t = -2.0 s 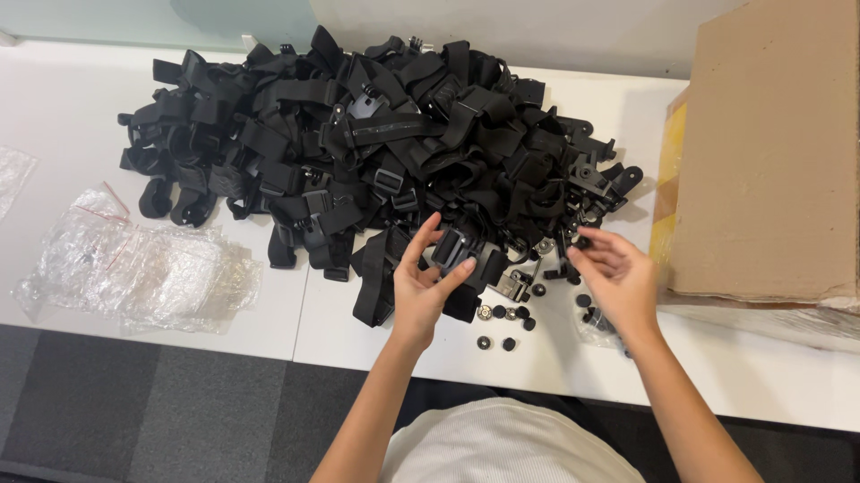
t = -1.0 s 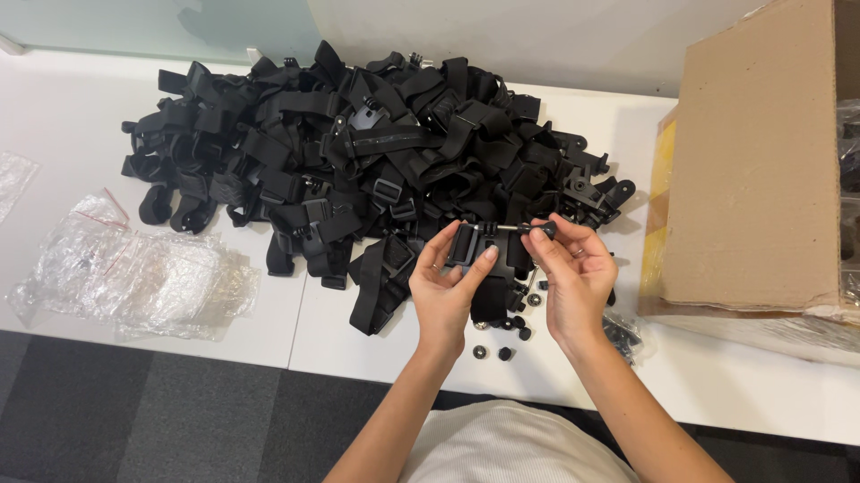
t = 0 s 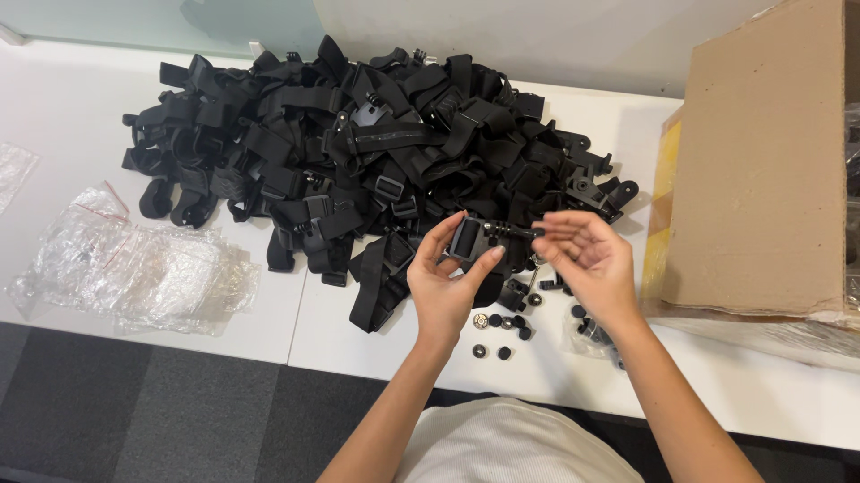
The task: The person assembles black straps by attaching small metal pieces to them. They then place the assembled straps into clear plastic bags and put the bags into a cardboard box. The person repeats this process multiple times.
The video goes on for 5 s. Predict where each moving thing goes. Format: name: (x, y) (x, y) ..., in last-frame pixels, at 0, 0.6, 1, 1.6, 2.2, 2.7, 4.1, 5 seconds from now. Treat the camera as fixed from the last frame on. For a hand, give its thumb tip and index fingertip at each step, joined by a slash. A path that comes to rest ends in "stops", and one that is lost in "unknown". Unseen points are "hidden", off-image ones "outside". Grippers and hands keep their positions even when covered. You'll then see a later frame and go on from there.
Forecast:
black strap with plastic mount: (473, 243) (483, 243) (484, 244) (478, 241) (483, 240) (487, 241) (468, 241) (473, 281)
left hand: (498, 253)/(466, 216) (508, 256)/(477, 215) (509, 259)/(479, 217) (502, 254)/(473, 215) (508, 256)/(479, 214) (511, 259)/(483, 215) (501, 285)/(508, 255) (432, 254)/(459, 246)
right hand: (546, 236)/(549, 220) (560, 223)/(544, 262) (562, 229)/(554, 263) (547, 252)/(560, 235) (550, 252)/(554, 241) (551, 250)/(551, 249) (526, 247)/(485, 263) (487, 266)/(487, 247)

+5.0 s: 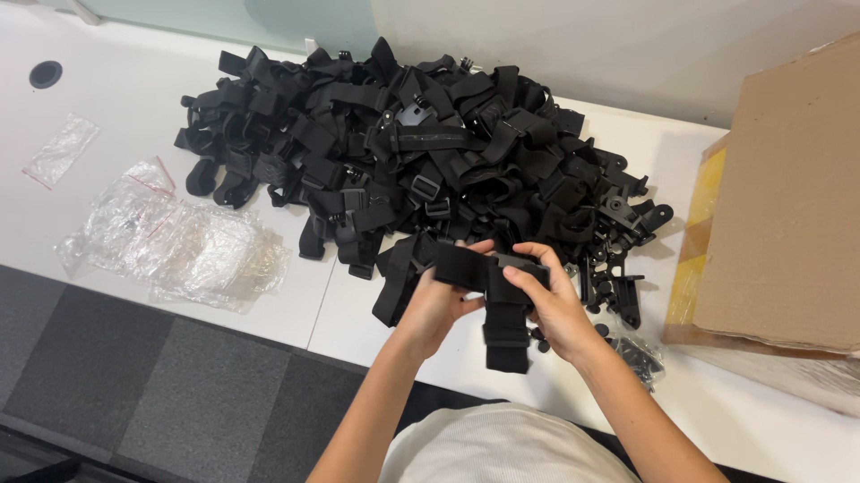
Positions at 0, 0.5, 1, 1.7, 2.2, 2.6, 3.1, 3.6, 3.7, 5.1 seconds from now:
black strap with plastic mount: (500, 282) (478, 297) (471, 322) stops
clear plastic zip bag: hidden hidden hidden (238, 241) (181, 233) (257, 249) (324, 259) (388, 247) (393, 247) (434, 271)
left hand: (461, 251)/(487, 247) (492, 302)/(482, 263) (420, 321)/(428, 295) (245, 265)/(245, 258) (189, 239)/(189, 238) (209, 253)/(220, 245) (282, 258)/(234, 235) (373, 265)/(383, 263) (386, 265)/(394, 263) (445, 266)/(431, 254)
right hand: (514, 269)/(515, 251) (527, 266)/(480, 288) (474, 314)/(474, 311) (463, 325)/(495, 289) (404, 276)/(423, 243) (331, 249)/(330, 239) (366, 267)/(369, 247) (394, 278)/(397, 263) (403, 272)/(408, 259) (462, 278)/(460, 272)

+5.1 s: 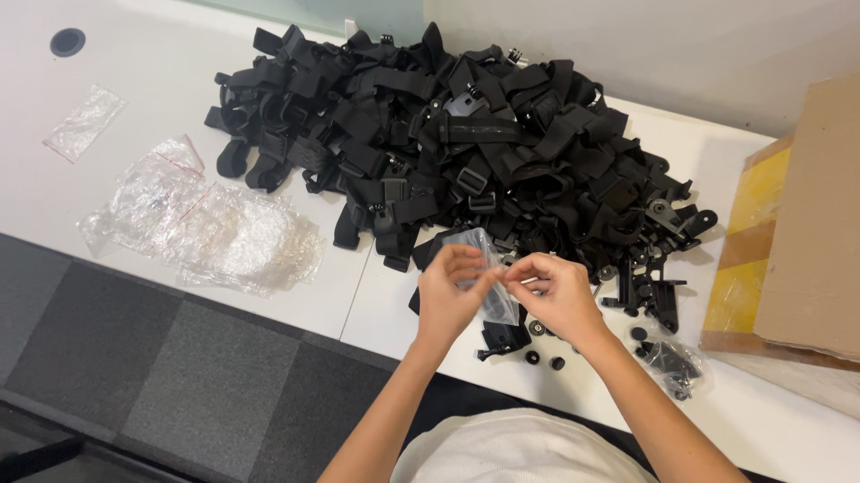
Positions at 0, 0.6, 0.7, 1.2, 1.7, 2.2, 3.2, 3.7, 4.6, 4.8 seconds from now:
black strap with plastic mount: (505, 334) (505, 334) (506, 323) (503, 329) (548, 272) (496, 289) (489, 275) (493, 293) stops
clear plastic zip bag: (481, 272) (470, 282) (464, 285) (464, 289) (459, 277) (436, 261) (433, 268) (451, 282) (484, 284) (491, 286)
left hand: (494, 268)/(477, 254) (443, 298)/(457, 260) (442, 299)/(449, 262) (432, 304)/(444, 270) (440, 301)/(451, 257) (474, 306)/(480, 253) (481, 303)/(474, 254) (492, 319)/(489, 267) (487, 309)/(484, 273) (478, 297)/(484, 283)
right hand: (509, 281)/(507, 275) (503, 305)/(516, 271) (497, 351)/(513, 287) (507, 363)/(501, 305) (571, 275)/(540, 260) (526, 265)/(500, 273) (495, 303)/(494, 284) (516, 297)/(505, 281) (532, 302)/(521, 291) (537, 310)/(514, 280)

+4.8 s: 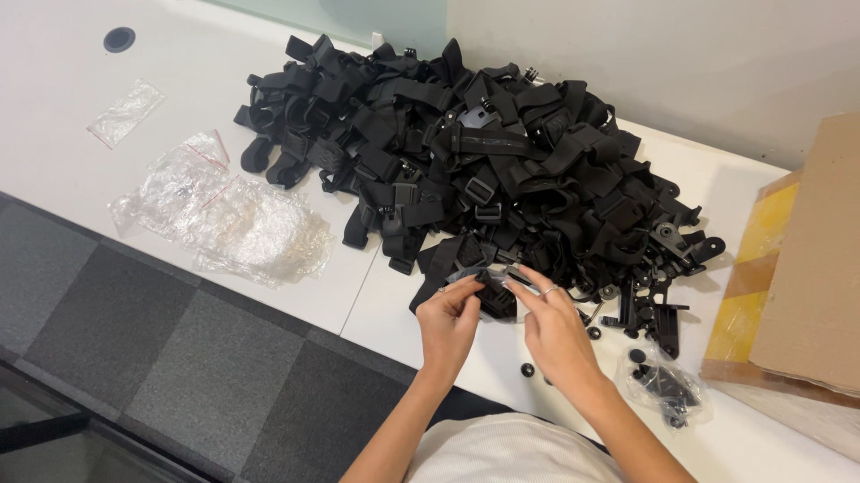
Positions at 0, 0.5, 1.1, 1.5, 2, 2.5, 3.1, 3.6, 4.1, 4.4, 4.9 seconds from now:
black strap with plastic mount: (493, 294) (490, 296) (491, 298) (484, 307) (457, 325) (465, 324) (453, 336) (447, 350) (465, 326) (468, 325) (463, 336)
clear plastic zip bag: (489, 288) (487, 292) (491, 295) (486, 306) (461, 328) (467, 328) (456, 339) (450, 345) (468, 324) (466, 325) (463, 334)
left hand: (475, 298)/(482, 285) (466, 296)/(471, 294) (464, 294)/(460, 292) (469, 297)/(466, 298) (443, 312)/(442, 305) (444, 313)/(443, 306) (436, 325)/(443, 319) (431, 334)/(452, 329) (438, 326)/(446, 324) (454, 310)/(453, 304) (451, 313)/(450, 306)
right hand: (533, 315)/(512, 284) (530, 315)/(499, 297) (535, 330)/(491, 305) (526, 321)/(508, 307) (516, 350)/(510, 332) (493, 351)/(488, 340) (503, 349)/(510, 346) (479, 347)/(481, 331) (498, 343)/(493, 339) (500, 331)/(497, 317) (479, 316)/(487, 321)

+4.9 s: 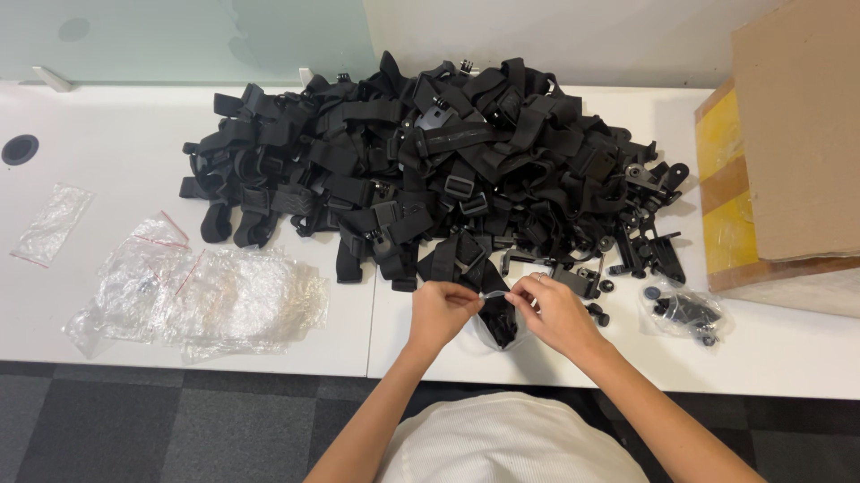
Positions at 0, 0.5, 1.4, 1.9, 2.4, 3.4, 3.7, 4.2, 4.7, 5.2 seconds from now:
black strap with plastic mount: (499, 321) (503, 326) (507, 319) (509, 321) (487, 313) stops
left hand: (478, 303)/(474, 298) (481, 314)/(476, 306) (503, 296)/(499, 291) (508, 299)/(512, 288) (466, 287)/(465, 281) (463, 299)/(458, 296) (463, 300)/(461, 297) (458, 305)/(457, 300) (469, 308)/(465, 305) (476, 314)/(470, 305)
right hand: (509, 297)/(517, 299) (516, 308)/(511, 300) (509, 305)/(519, 298) (515, 304)/(517, 298) (540, 326)/(537, 318) (535, 307)/(537, 301) (532, 304)/(535, 299) (527, 308)/(528, 297) (517, 309)/(519, 305) (510, 312)/(513, 305)

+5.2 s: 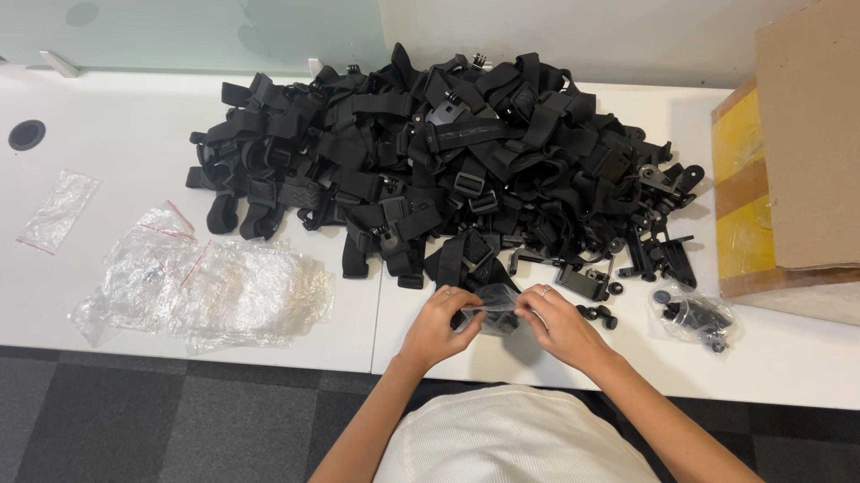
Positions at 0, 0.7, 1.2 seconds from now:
black strap with plastic mount: (496, 313) (500, 320) (533, 319)
clear plastic zip bag: (496, 310) (500, 316) (533, 316)
left hand: (482, 316)/(476, 306) (494, 316)/(487, 311) (528, 309)/(527, 306)
right hand: (517, 314)/(520, 308) (511, 314)/(513, 309) (541, 313)/(538, 302)

